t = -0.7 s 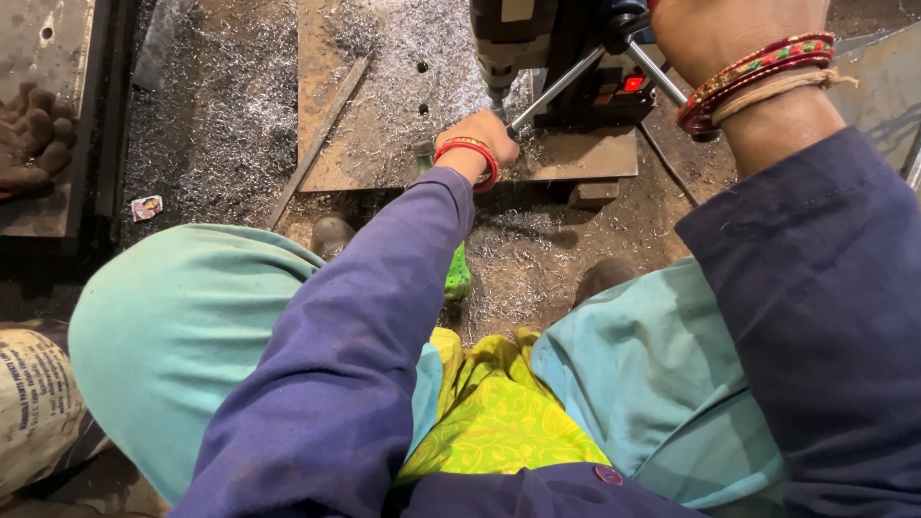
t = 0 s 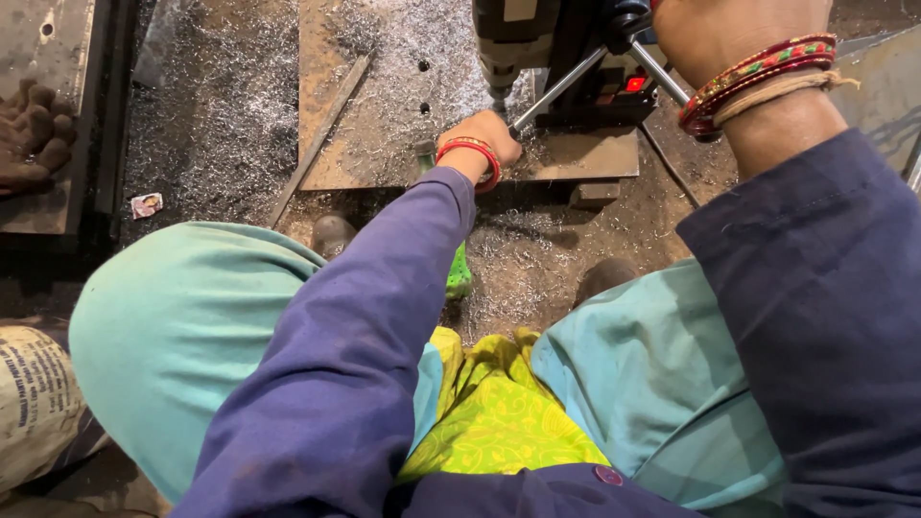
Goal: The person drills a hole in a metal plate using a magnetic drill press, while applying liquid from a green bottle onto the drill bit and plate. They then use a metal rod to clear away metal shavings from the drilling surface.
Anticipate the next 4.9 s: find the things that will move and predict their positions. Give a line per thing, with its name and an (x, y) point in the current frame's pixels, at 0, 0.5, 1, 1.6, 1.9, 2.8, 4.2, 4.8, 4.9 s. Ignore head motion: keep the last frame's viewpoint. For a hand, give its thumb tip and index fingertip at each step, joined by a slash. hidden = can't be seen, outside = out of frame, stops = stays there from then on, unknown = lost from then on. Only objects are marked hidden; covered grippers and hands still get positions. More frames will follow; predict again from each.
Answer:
magnetic drill press with three-spoke feed handle: hidden hidden hidden (567, 40) (595, 40) (579, 28) (580, 27) (590, 33) (591, 35)
left hand: (510, 150)/(495, 153) (512, 151)/(497, 157) (529, 153)/(507, 158) (523, 160)/(502, 156) (511, 99)/(487, 84) (673, 164)/(668, 158) (545, 264)/(534, 257) (372, 191)/(363, 193) (353, 202)/(343, 208)

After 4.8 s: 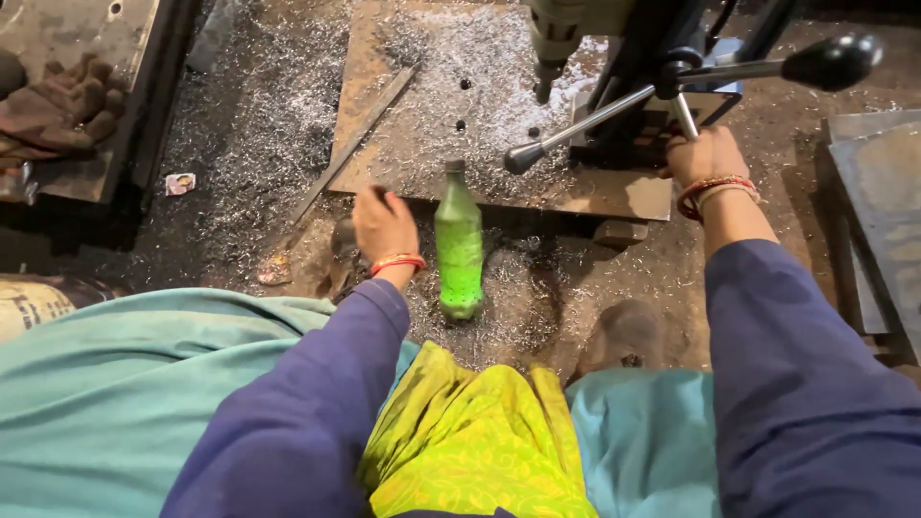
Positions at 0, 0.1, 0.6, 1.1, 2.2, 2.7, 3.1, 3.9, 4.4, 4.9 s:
green plastic bottle: (458, 245) (458, 245) (458, 245) (497, 245) (626, 282) stops
long flat metal rod: (355, 142) (355, 142) (355, 142) (355, 142) (355, 142) (361, 135) (348, 132) (578, 259) (498, 216) (507, 226)
left hand: (393, 194)/(384, 194) (373, 202)/(362, 205) (458, 229)/(414, 222) (512, 282)/(472, 246) (373, 215)/(356, 206) (347, 208)/(336, 211) (371, 205)/(373, 213) (513, 307)/(503, 307) (447, 271)/(438, 277) (483, 292)/(479, 301)

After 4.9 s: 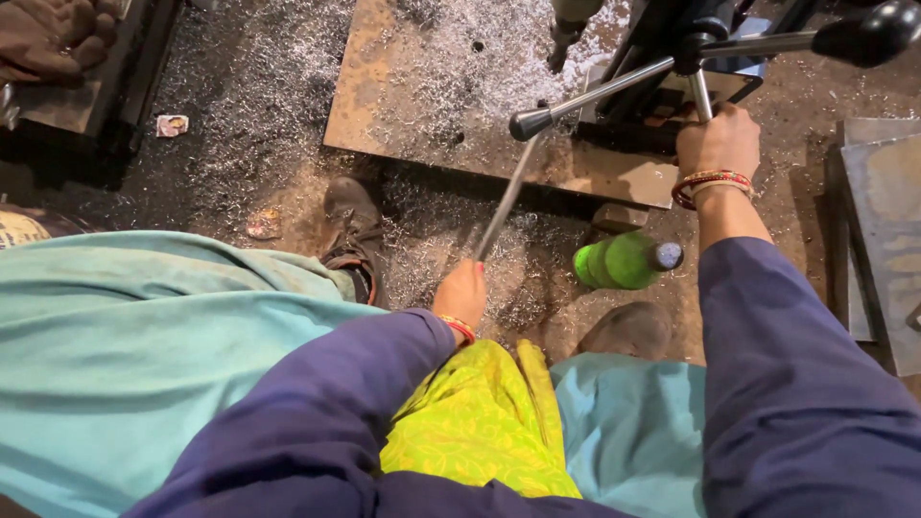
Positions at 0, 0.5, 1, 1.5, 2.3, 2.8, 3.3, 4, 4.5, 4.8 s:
long flat metal rod: (509, 194) (545, 167) (442, 124) (436, 132) (542, 110) (503, 79) (318, 99) (340, 90) (356, 83) (504, 134)
left hand: (479, 263)/(474, 272) (509, 254)/(506, 264) (440, 205)/(440, 212) (440, 215)/(439, 226) (504, 194)/(504, 171) (481, 160)/(474, 152) (343, 175)/(334, 177) (485, 126)/(484, 117) (381, 158)/(368, 152) (481, 209)/(475, 204)

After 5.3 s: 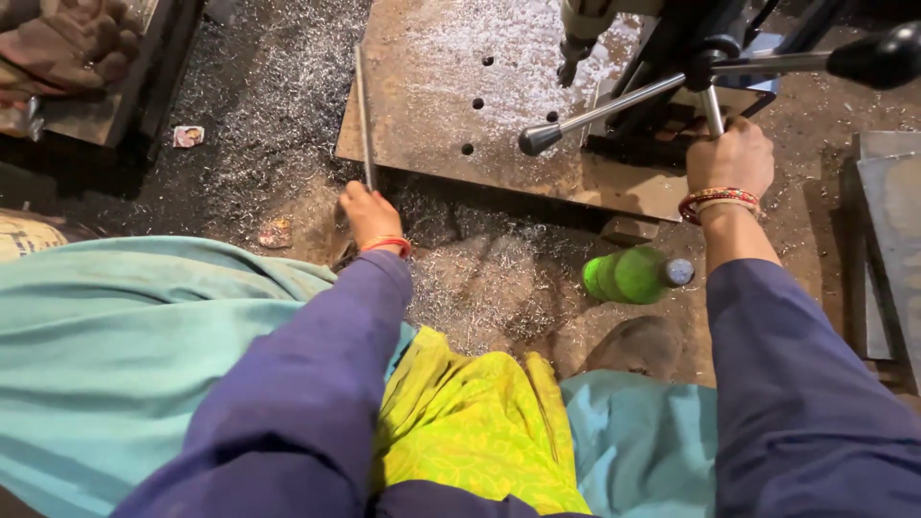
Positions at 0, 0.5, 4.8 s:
long flat metal rod: (364, 117) (482, 150) (353, 121)
left hand: (379, 193)/(369, 189) (450, 207)/(442, 199) unknown
right hand: (711, 131)/(721, 137) (712, 133)/(718, 136) (803, 184)/(830, 162)

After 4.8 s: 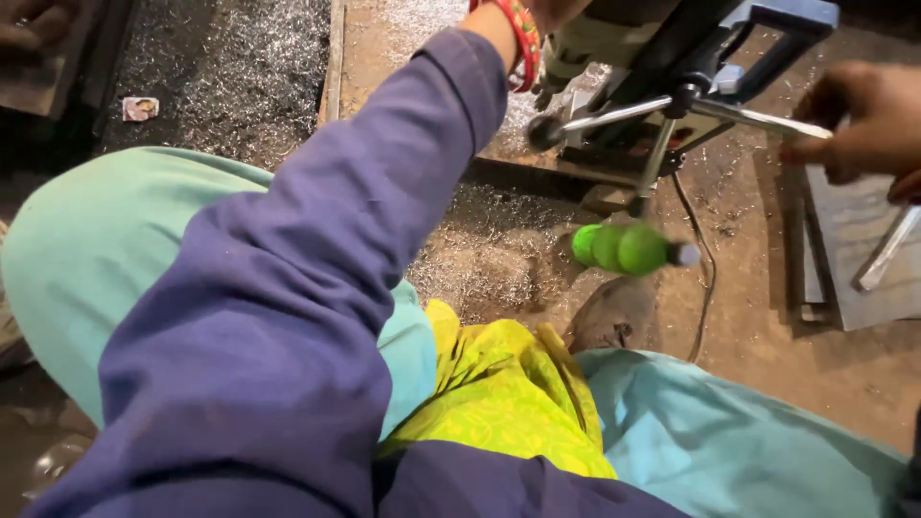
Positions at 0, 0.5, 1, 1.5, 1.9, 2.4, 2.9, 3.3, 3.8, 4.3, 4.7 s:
magnetic drill press with three-spoke feed handle: hidden (681, 91) (686, 83) (703, 63) (698, 61) (693, 54) (689, 67) (659, 71) (657, 85) (681, 71) (671, 70)
green plastic bottle: (627, 248) (627, 248) (627, 248) (676, 259) (744, 228) (865, 218) (822, 236) stops
right hand: (787, 158)/(810, 138) (677, 87)/(688, 63) (772, 237)/(776, 248) (735, 269)/(716, 291) (820, 216)/(821, 227) (910, 202)/outside outside (766, 174)/(795, 174) (761, 149)/(797, 139) (783, 165)/(806, 184) (769, 187)/(782, 214)

